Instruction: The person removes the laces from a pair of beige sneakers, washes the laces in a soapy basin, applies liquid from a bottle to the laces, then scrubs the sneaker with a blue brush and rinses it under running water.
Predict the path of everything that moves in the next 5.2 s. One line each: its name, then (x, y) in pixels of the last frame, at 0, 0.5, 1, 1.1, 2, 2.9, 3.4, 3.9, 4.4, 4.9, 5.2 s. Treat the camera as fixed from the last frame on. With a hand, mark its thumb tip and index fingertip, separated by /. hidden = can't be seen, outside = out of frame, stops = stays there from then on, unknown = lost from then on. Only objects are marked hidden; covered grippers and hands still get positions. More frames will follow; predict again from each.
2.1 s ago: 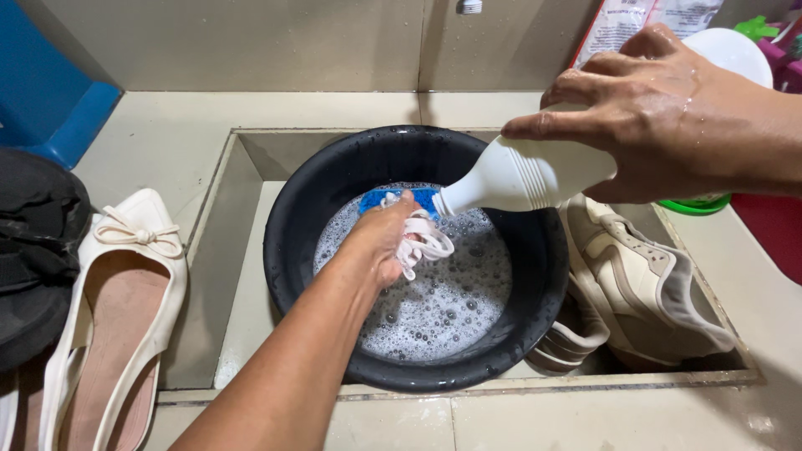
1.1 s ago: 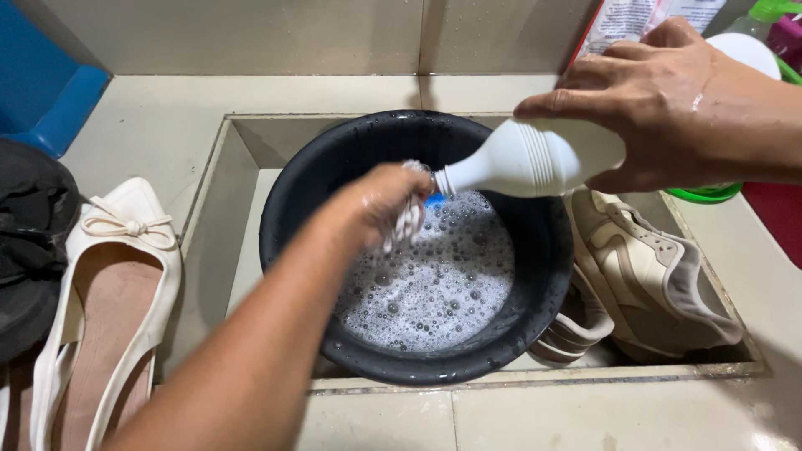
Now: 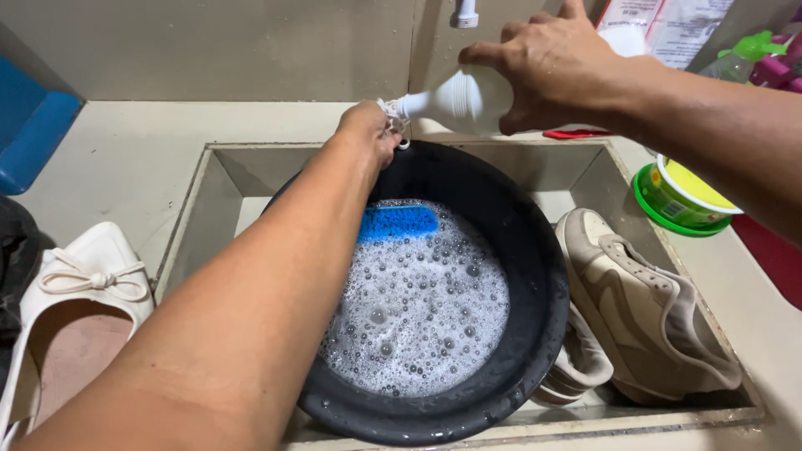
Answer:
white plastic bottle: (489, 96) (507, 108) (548, 122) (553, 113) (546, 83) stops
left hand: (386, 111)/(394, 106) (370, 113)/(378, 111) (351, 120)/(353, 101) (351, 119)/(350, 99) (381, 163)/(382, 157) (472, 111)/(485, 110) (461, 93)/(484, 100) (452, 61)/(450, 77) (447, 174)/(462, 175) (431, 382)/(432, 326) (430, 375)/(425, 318)
right hand: (515, 127)/(466, 57) (531, 147)/(489, 70) (539, 141)/(546, 69) (545, 123)/(556, 59) (490, 220)/(474, 190) (534, 28)/(538, 45) (551, 65)/(555, 75) unknown

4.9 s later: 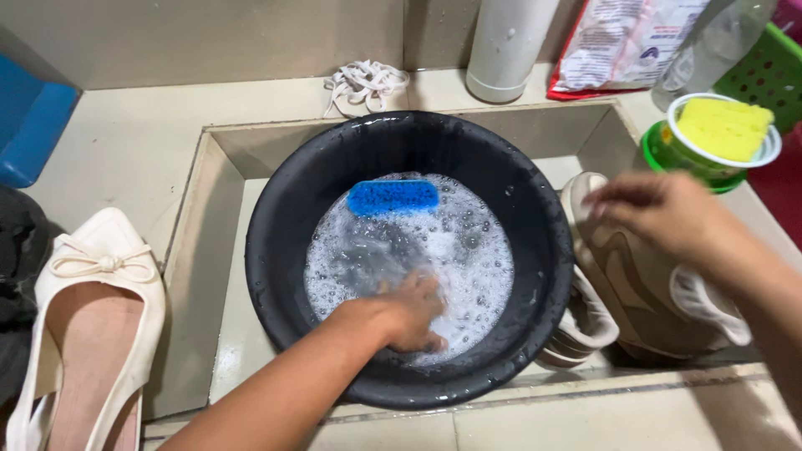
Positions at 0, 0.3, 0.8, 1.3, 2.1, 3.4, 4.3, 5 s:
black plastic basin: (410, 261) (410, 261) (408, 262) (363, 275) (352, 268) (401, 252) stops
beige sneaker: (580, 323) (580, 323) (587, 292) (564, 270) (559, 227) (455, 236) (386, 245) (395, 264)
left hand: (430, 341)/(431, 288) (429, 334)/(424, 281) (402, 356)/(410, 295) (316, 332)/(339, 265) (464, 378)/(462, 302) (491, 379)/(462, 351) (400, 255)/(402, 245) (381, 242)/(387, 219)
right hand: (597, 209)/(588, 200) (574, 287)/(576, 271) (616, 249)/(609, 227) (603, 240)/(597, 226) (619, 195)/(618, 198) (500, 200)/(492, 184) (451, 218)/(435, 219) (439, 201)/(429, 205)

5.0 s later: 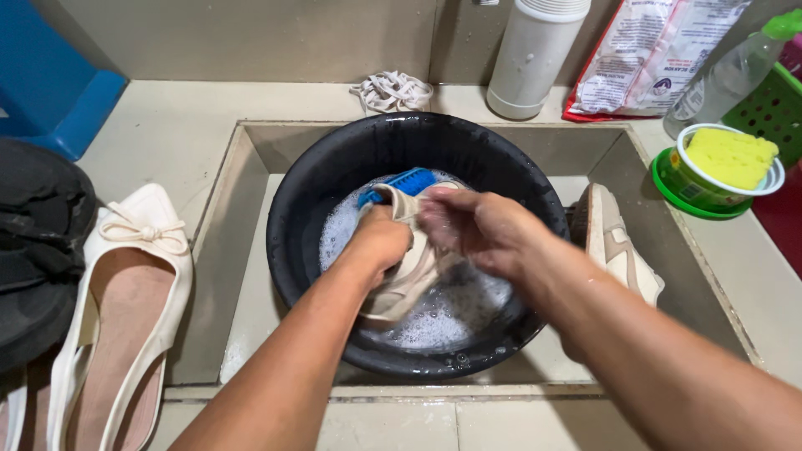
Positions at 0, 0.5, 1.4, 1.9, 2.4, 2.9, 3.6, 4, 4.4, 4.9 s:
blue scrub brush: (399, 185) (399, 185) (399, 185) (399, 185) (433, 148) (466, 220) (445, 217) (443, 207) (445, 217) (443, 243)
left hand: (401, 231)/(407, 211) (376, 233)/(381, 214) (393, 228)/(393, 221) (387, 228)/(390, 217) (381, 228)/(383, 218) (391, 221)/(399, 216) (409, 231)/(414, 222) (404, 231)/(406, 222) (412, 235)/(420, 226) (413, 238)/(424, 230)
right hand: (459, 198)/(448, 201) (484, 217)/(475, 215) (412, 162)/(397, 175) (377, 187)/(351, 185) (454, 169)/(469, 140) (452, 206)/(472, 192) (433, 224)/(444, 192) (436, 222)/(440, 189) (437, 236)/(439, 197) (436, 246)/(438, 210)

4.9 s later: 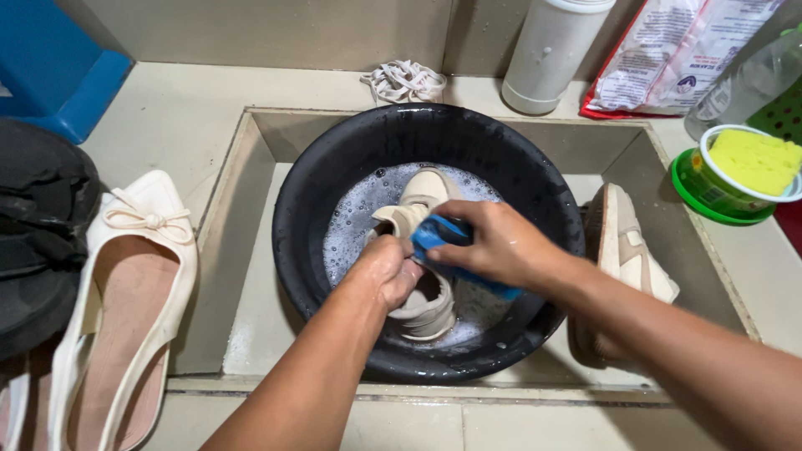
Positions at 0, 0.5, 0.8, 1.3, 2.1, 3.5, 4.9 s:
beige sneaker: (420, 253) (413, 245) (415, 247) (441, 252) (429, 252) (423, 255) (413, 257)
blue scrub brush: (456, 251) (475, 233) (442, 206) (466, 190) (459, 243) (438, 238) (430, 226)
left hand: (416, 237)/(427, 228) (407, 218)/(416, 207) (412, 212)/(432, 206) (432, 227)/(448, 215) (420, 239)/(429, 227) (411, 243)/(418, 234) (408, 245)/(407, 239)
right hand: (440, 247)/(444, 210) (464, 207)/(472, 201) (430, 215)/(446, 185) (439, 196)/(462, 168) (452, 253)/(468, 226) (432, 250)/(451, 218) (422, 238)/(438, 205)

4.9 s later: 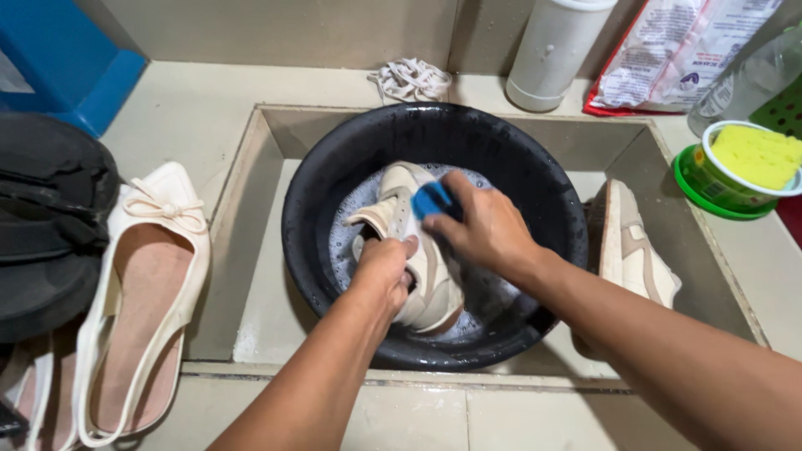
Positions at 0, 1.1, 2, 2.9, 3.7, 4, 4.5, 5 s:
beige sneaker: (416, 247) (424, 249) (401, 239) (441, 250) (437, 248) (434, 251) (426, 246) (424, 243)
blue scrub brush: (437, 204) (438, 188) (469, 215) (455, 185) (459, 235) (456, 200) (447, 247) (444, 261)
left hand: (412, 235)/(410, 229) (412, 234)/(416, 225) (392, 224)/(390, 213) (434, 249)/(442, 222) (430, 247)/(438, 229) (423, 241)/(432, 221) (411, 229)/(423, 224) (410, 233)/(417, 226)
right hand: (426, 226)/(442, 194) (429, 214)/(444, 183) (452, 190)/(456, 202) (445, 210)/(462, 178) (453, 241)/(466, 206) (449, 223)/(466, 192) (454, 269)/(451, 230) (450, 271)/(444, 234)

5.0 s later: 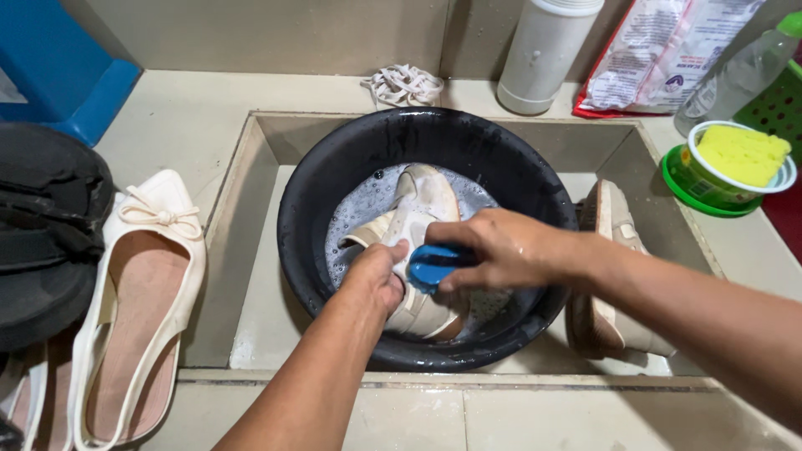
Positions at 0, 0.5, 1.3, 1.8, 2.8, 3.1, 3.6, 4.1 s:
blue scrub brush: (439, 267) (462, 284) (445, 259) (445, 276) (442, 253) (439, 246) (435, 271) (441, 247)
left hand: (405, 241)/(412, 234) (402, 246)/(406, 243) (399, 247)/(400, 242) (397, 247)/(398, 244) (407, 242)/(410, 237) stops
right hand: (445, 276)/(438, 240) (479, 289)/(459, 248) (453, 275)/(445, 243) (450, 286)/(437, 243) (447, 272)/(443, 232) (443, 263)/(441, 232) (438, 281)/(434, 242) (441, 262)/(442, 230)

